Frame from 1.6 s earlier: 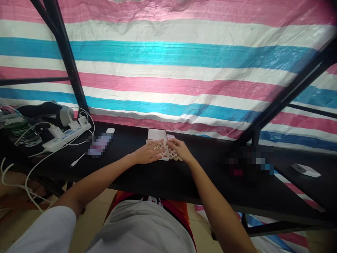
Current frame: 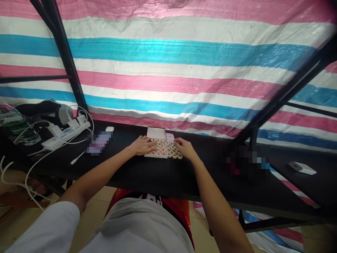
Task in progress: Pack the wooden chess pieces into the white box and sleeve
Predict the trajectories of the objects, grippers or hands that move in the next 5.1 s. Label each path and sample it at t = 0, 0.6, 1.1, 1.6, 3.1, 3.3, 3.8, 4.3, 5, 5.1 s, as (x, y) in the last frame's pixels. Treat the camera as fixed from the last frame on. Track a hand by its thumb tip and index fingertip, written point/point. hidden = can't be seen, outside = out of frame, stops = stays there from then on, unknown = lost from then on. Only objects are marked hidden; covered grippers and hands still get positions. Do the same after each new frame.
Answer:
round wooden chess piece with dark character: hidden hidden hidden hidden hidden (177, 141) (187, 155) stops
left hand: (155, 149)/(157, 142) (155, 151)/(156, 147) (159, 159)/(162, 149) (154, 147)/(155, 144) (148, 145)/(150, 139) (148, 144)/(150, 139) (149, 145)/(150, 139) (149, 145)/(150, 140) (149, 145)/(149, 145) (149, 146)/(149, 145)
right hand: (175, 143)/(173, 142) (173, 143)/(171, 143) (165, 144)/(163, 144) (180, 139)/(181, 140) (161, 146)/(160, 142) (177, 143)/(176, 139) (188, 159)/(185, 152) (187, 149)/(187, 146) (169, 145)/(167, 145) (169, 145)/(166, 145)

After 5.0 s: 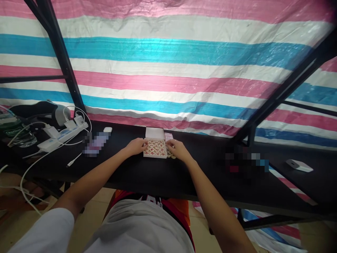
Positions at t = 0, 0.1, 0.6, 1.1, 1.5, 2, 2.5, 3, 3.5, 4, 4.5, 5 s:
round wooden chess piece with red character: hidden hidden hidden hidden hidden hidden hidden hidden hidden (150, 145) (147, 139) (135, 138)
left hand: (148, 146)/(148, 146) (148, 146)/(147, 145) (146, 140)/(145, 140) (143, 140)/(144, 139) (151, 146)/(152, 144) (151, 147)/(152, 146) (150, 148)/(149, 148) (143, 136)/(144, 138) (138, 141)/(139, 140) (139, 144)/(141, 140) (149, 142)/(149, 141) (133, 139)/(133, 139)
right hand: (168, 145)/(165, 145) (168, 145)/(165, 146) (170, 144)/(168, 144) (176, 142)/(174, 142) (176, 142)/(174, 142) (175, 142)/(173, 142) (174, 143)/(172, 143) (174, 143)/(172, 143) (171, 143)/(169, 143) (154, 146)/(148, 147) (149, 144)/(147, 138) (176, 137)/(175, 135)

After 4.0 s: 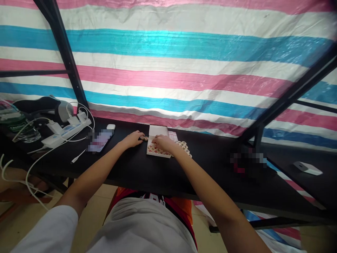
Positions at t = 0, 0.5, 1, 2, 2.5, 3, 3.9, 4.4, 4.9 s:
round wooden chess piece with red character: (153, 143) (151, 136) (139, 136) hidden hidden hidden hidden hidden hidden
left hand: (142, 141)/(145, 137) (153, 140)/(153, 138) (136, 136)/(136, 136) (136, 136)/(139, 134) (142, 140)/(145, 134) (144, 142)/(147, 138) (149, 143)/(151, 142) (153, 148)/(152, 147) (152, 147)/(152, 145)
right hand: (157, 144)/(152, 144) (153, 142)/(151, 135) (180, 136)/(179, 133) (171, 139)/(168, 139) stops

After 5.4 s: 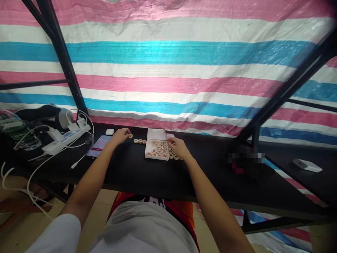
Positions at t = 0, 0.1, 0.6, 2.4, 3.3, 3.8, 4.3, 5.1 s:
round wooden chess piece with red character: hidden hidden hidden hidden hidden (156, 144) (148, 142) (139, 144)
left hand: (131, 135)/(131, 134) (129, 138)/(129, 139) (141, 139)/(142, 139) (143, 147)/(141, 147) (142, 151)/(141, 152) (143, 148)/(139, 151) (149, 146)/(148, 145) (138, 143)/(136, 145)
right hand: (168, 142)/(165, 142) (168, 142)/(165, 142) (168, 143)/(165, 143) (162, 148)/(161, 145) (158, 144)/(160, 143) (156, 145)/(157, 143) (150, 149)/(147, 143) (163, 143)/(162, 143)

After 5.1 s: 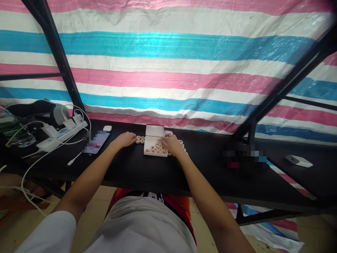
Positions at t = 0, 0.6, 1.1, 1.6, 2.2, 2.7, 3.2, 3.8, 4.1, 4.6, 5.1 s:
round wooden chess piece with red character: hidden hidden (156, 142) (145, 139) (134, 138) (130, 141) (132, 140) stops
left hand: (136, 139)/(134, 142) (136, 145)/(135, 147) (136, 139)/(136, 141) (147, 138)/(145, 142) (137, 143)/(136, 142) (132, 143)/(126, 144) (132, 139)/(129, 141) (132, 142)/(133, 135) (131, 139)/(131, 134) (131, 141)/(132, 135) (137, 136)/(137, 129)
right hand: (161, 140)/(161, 140) (162, 140)/(158, 137) (156, 142)/(156, 145) (148, 149)/(141, 143) (154, 143)/(148, 137) (160, 143)/(157, 139) (161, 143)/(156, 145) (161, 143)/(156, 145) (161, 143)/(156, 145) (161, 143)/(156, 145) (155, 144)/(155, 144)

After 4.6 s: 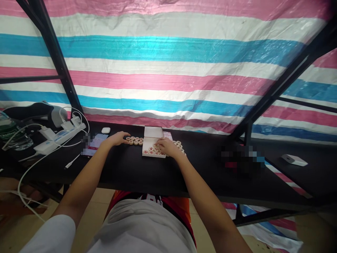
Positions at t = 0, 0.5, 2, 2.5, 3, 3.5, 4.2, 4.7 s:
round wooden chess piece with red character: hidden (155, 145) (126, 141) (126, 141) hidden hidden hidden hidden
round wooden chess piece with red character: hidden hidden hidden (161, 144) (145, 139) (137, 144) (138, 145) (140, 145)
left hand: (130, 143)/(131, 136) (136, 137)/(136, 130) (127, 141)/(123, 140) (128, 140)/(125, 141) (147, 140)/(147, 141) (138, 146)/(136, 144) (140, 150)/(135, 151) (138, 147)/(134, 150)
right hand: (160, 144)/(155, 146) (154, 145)/(154, 145) (162, 143)/(159, 144) (161, 144)/(159, 143) (153, 145)/(150, 137) (159, 142)/(157, 142) (163, 149)/(160, 150) (162, 150)/(160, 148)

